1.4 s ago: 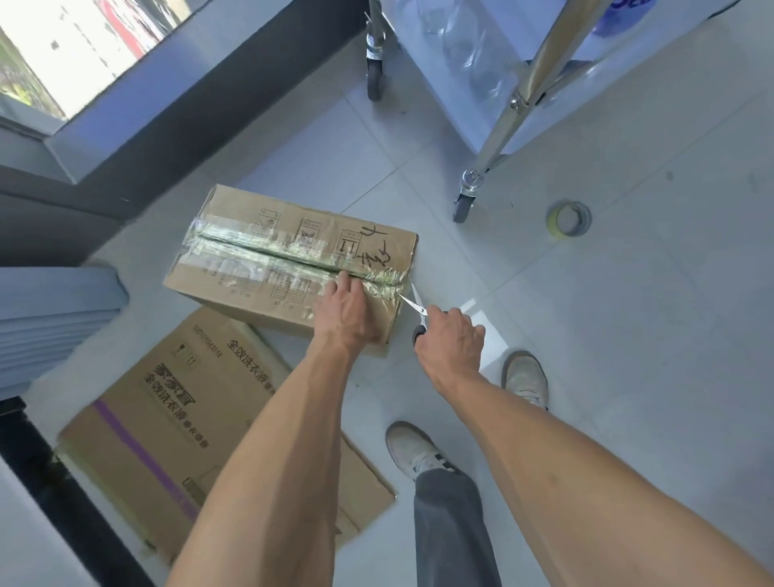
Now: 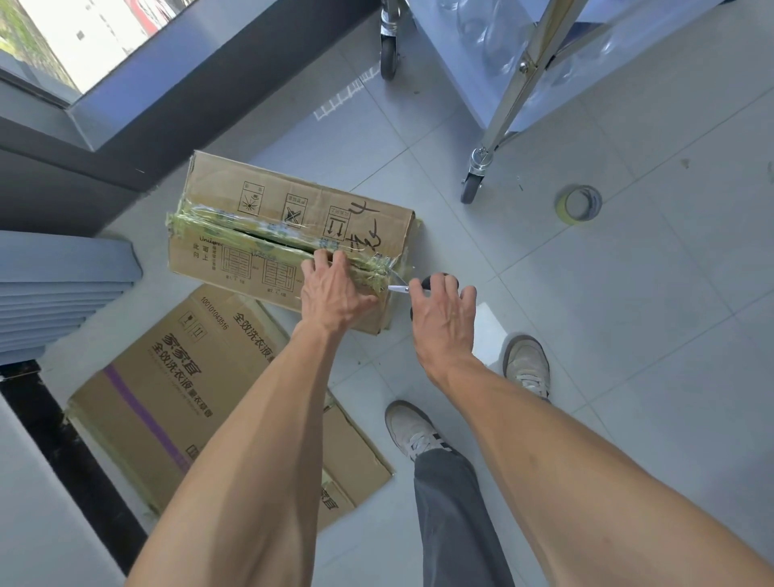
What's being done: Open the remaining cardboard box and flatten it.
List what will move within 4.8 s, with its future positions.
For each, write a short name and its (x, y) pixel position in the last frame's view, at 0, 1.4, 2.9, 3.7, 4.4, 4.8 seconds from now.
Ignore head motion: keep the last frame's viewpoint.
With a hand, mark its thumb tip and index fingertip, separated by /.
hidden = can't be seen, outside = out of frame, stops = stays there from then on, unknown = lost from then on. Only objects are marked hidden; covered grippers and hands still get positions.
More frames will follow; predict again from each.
black-handled scissors: (411, 288) (414, 275) (404, 269) (451, 247) (484, 297) (493, 304)
left hand: (372, 293)/(344, 265) (357, 233)/(362, 230) (349, 244)/(345, 221) (440, 281)/(446, 281) (461, 305)/(468, 309) (480, 312)/(484, 315)
right hand: (433, 302)/(419, 282) (426, 291)/(423, 272) (420, 278)/(420, 263) (463, 274)/(458, 284) (528, 308)/(521, 298) (518, 312)/(512, 303)

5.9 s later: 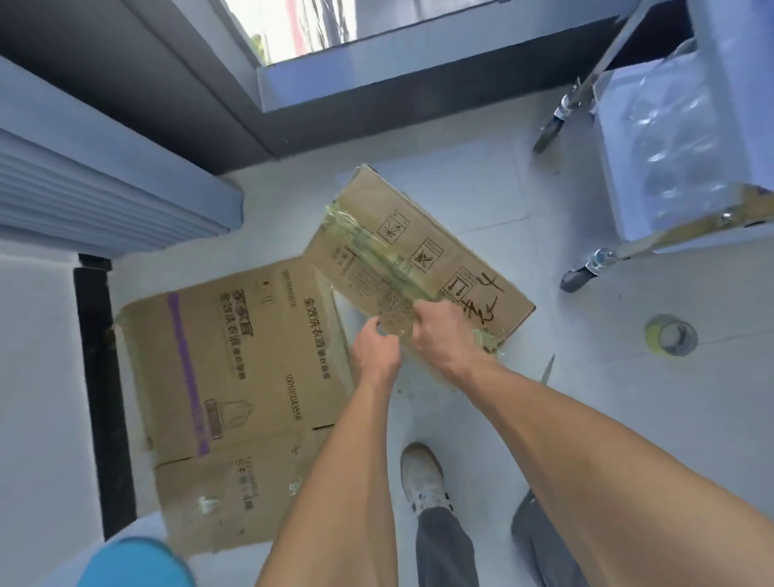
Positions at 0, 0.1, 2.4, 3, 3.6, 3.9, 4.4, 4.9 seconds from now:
brown CLEAR cardboard box: (414, 269) (417, 264) (362, 271) (362, 283) (348, 332) (367, 341) (375, 341) (370, 389)
left hand: (383, 342)/(372, 317) (378, 335)/(367, 310) (395, 400)/(415, 400) (302, 403)/(315, 385) (253, 425)/(225, 462) (304, 420)/(282, 409) (325, 385)/(303, 348) (329, 445)/(310, 421)
right hand: (426, 320)/(421, 329) (417, 329)/(417, 331) (466, 351)/(459, 353) (461, 393)/(467, 400) (379, 434)/(390, 435) (384, 437)/(421, 419) (367, 358)/(359, 324) (384, 420)/(389, 393)

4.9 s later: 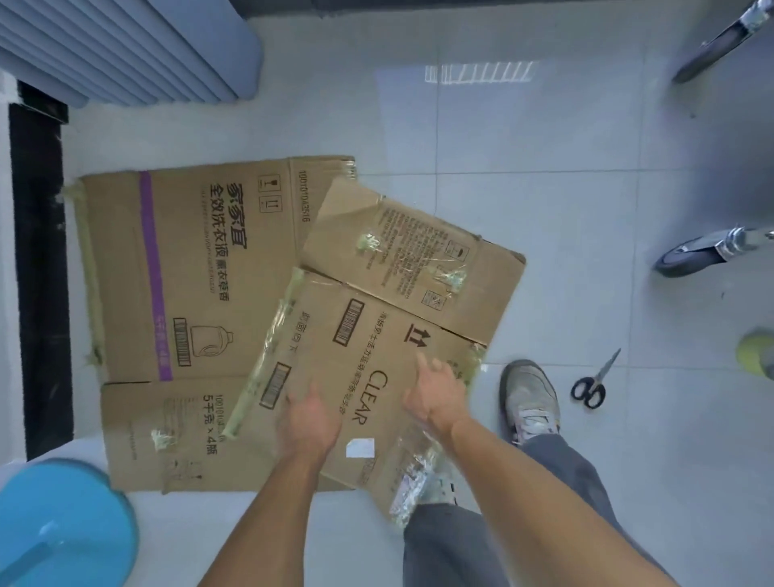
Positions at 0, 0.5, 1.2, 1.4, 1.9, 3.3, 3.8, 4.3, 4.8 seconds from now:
brown CLEAR cardboard box: (381, 345) (355, 345) (347, 354) (325, 352) (185, 362) (217, 339) (209, 284) (233, 279) (219, 278)
flattened cardboard box with purple stripe: (206, 315) (206, 315) (206, 315) (206, 315) (206, 315) (103, 281) (85, 246) (125, 255) (125, 255)
left hand: (332, 409)/(310, 373) (333, 410)/(301, 421) (269, 411)/(255, 465) (246, 432)/(231, 493) (137, 486)/(156, 544) (199, 434)/(207, 479) (189, 390)/(192, 434) (236, 288)/(195, 321) (215, 293)/(170, 315)
right hand: (411, 392)/(420, 358) (443, 313)/(443, 282) (400, 277)/(414, 227) (384, 271)/(390, 211) (168, 247)/(124, 183) (174, 211)/(175, 162) (175, 144)/(176, 98) (247, 251)/(198, 211) (225, 235)/(170, 223)

